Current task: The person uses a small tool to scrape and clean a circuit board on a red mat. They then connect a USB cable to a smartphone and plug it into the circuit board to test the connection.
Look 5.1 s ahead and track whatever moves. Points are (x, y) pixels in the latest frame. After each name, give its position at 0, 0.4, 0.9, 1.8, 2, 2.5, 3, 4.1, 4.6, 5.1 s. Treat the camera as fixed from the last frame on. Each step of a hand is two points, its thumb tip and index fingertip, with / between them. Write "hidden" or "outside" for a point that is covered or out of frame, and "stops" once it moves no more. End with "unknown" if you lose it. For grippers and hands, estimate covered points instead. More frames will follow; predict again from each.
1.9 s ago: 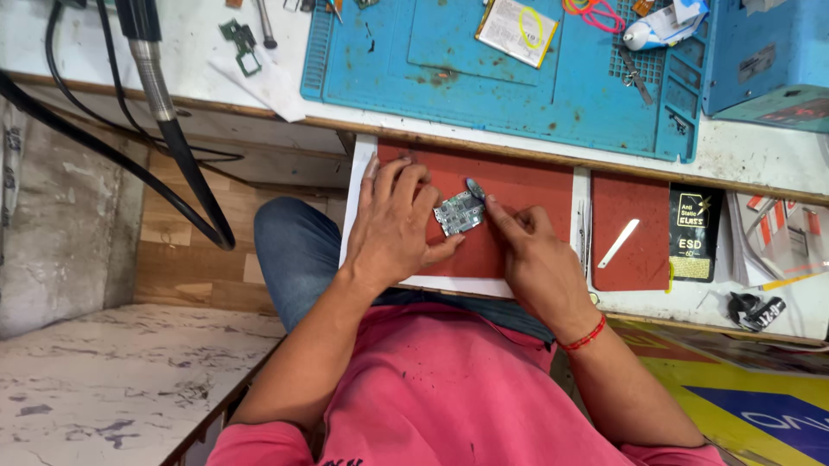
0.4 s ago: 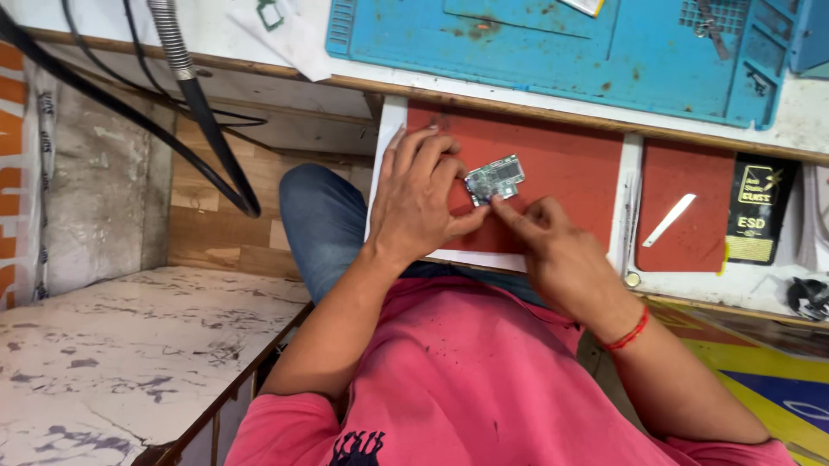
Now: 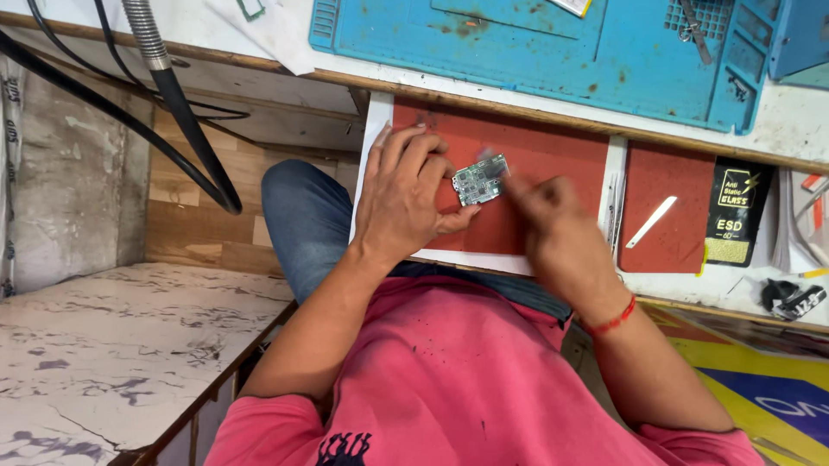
small grey cleaning brush: (495, 168) (484, 195) (507, 162) (500, 164) (505, 158) (491, 173) (488, 204) (480, 196) (477, 203) (495, 178)
right hand: (539, 227)/(509, 177) (532, 245)/(492, 192) (549, 225)/(516, 172) (535, 223)/(508, 172) (549, 221)/(519, 170) (535, 227)/(505, 181) (529, 247)/(495, 199) (536, 243)/(493, 200) (531, 241)/(491, 200) (536, 228)/(505, 188)

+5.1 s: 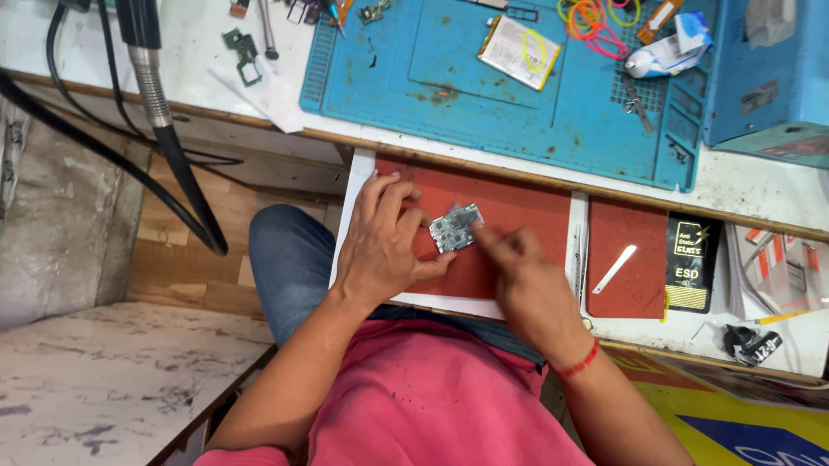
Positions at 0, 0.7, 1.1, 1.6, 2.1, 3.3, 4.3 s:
small grey cleaning brush: (466, 220) (463, 221) (452, 238) (459, 242) (472, 215) (472, 206) (457, 243)
right hand: (505, 268)/(476, 230) (507, 266)/(473, 228) (499, 283)/(462, 242) (501, 277)/(463, 237) (511, 265)/(483, 226) (511, 264)/(483, 219) (505, 282)/(467, 240)

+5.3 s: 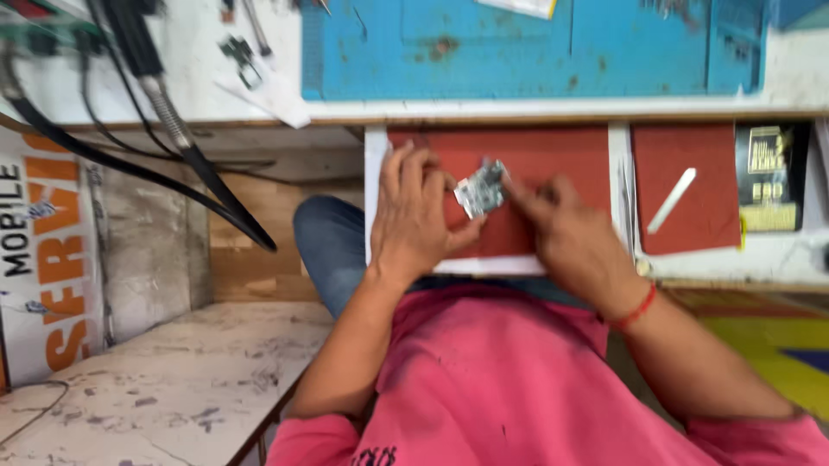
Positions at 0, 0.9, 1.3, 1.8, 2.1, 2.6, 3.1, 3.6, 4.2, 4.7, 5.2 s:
small grey cleaning brush: (495, 175) (480, 205) (483, 193) (472, 208) (484, 190) (492, 174) (501, 159) (498, 163) (473, 201) (492, 181) (502, 166)
right hand: (543, 224)/(508, 176) (538, 238)/(490, 200) (538, 235)/(496, 195) (531, 244)/(478, 204) (538, 236)/(496, 194) (540, 218)/(504, 182) (552, 216)/(517, 173) (543, 216)/(512, 169) (532, 244)/(484, 201) (544, 230)/(504, 185) (546, 222)/(511, 174)

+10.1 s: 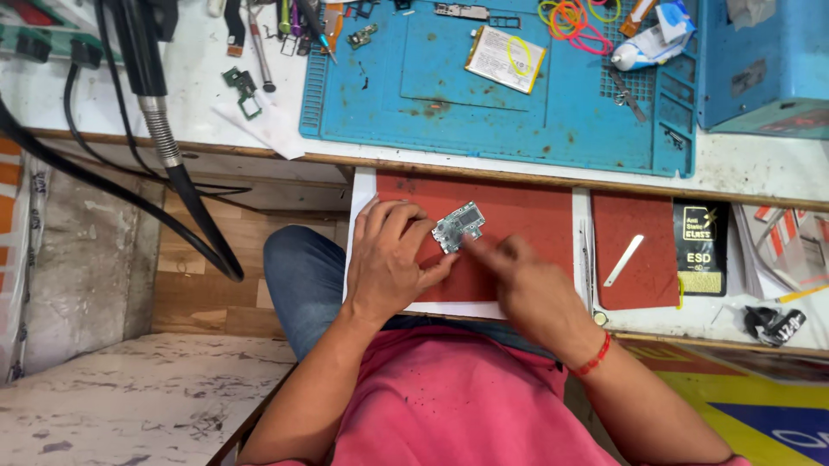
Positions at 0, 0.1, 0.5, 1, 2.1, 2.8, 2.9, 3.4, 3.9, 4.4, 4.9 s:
small grey cleaning brush: (459, 237) (470, 216) (471, 209) (473, 211) (446, 243) (447, 240) (468, 209) (467, 209) (465, 211) (447, 232) (459, 245)
left hand: (449, 259)/(432, 226) (449, 259)/(430, 227) (449, 256)/(429, 227) (449, 256)/(429, 225) (447, 257)/(430, 221) (441, 256)/(416, 224) (444, 254)/(417, 224) (442, 257)/(416, 237) (437, 255)/(416, 224) stops
right hand: (512, 281)/(468, 233) (512, 265)/(479, 222) (516, 257)/(482, 216) (518, 258)/(485, 215) (501, 280)/(456, 239) (501, 281)/(456, 239) (513, 263)/(480, 218) (511, 265)/(478, 219) (506, 265)/(477, 219) (500, 279)/(460, 235) (511, 289)/(467, 241)

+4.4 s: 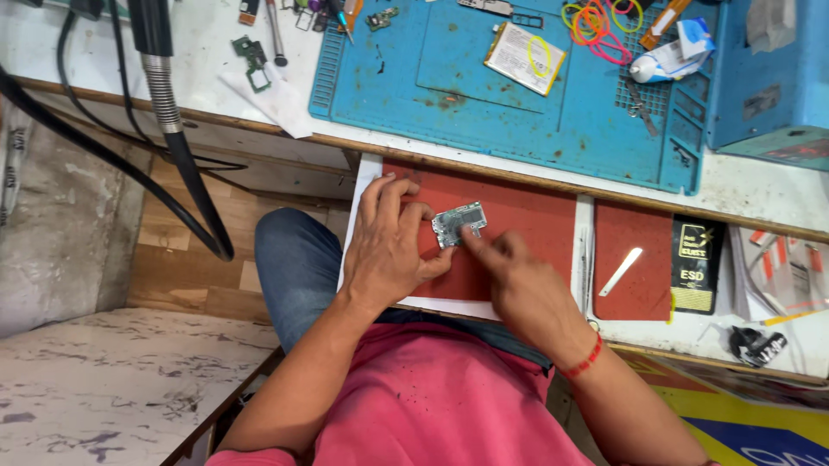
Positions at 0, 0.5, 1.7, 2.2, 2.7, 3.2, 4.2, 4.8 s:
small grey cleaning brush: (456, 225) (467, 239) (475, 226) (473, 217) (455, 232) (452, 230) (479, 203) (449, 238)
right hand: (505, 277)/(469, 230) (516, 287)/(476, 236) (532, 276)/(490, 232) (531, 263)/(487, 222) (507, 267)/(466, 230) (506, 268)/(467, 230) (524, 252)/(492, 211) (503, 275)/(463, 237)

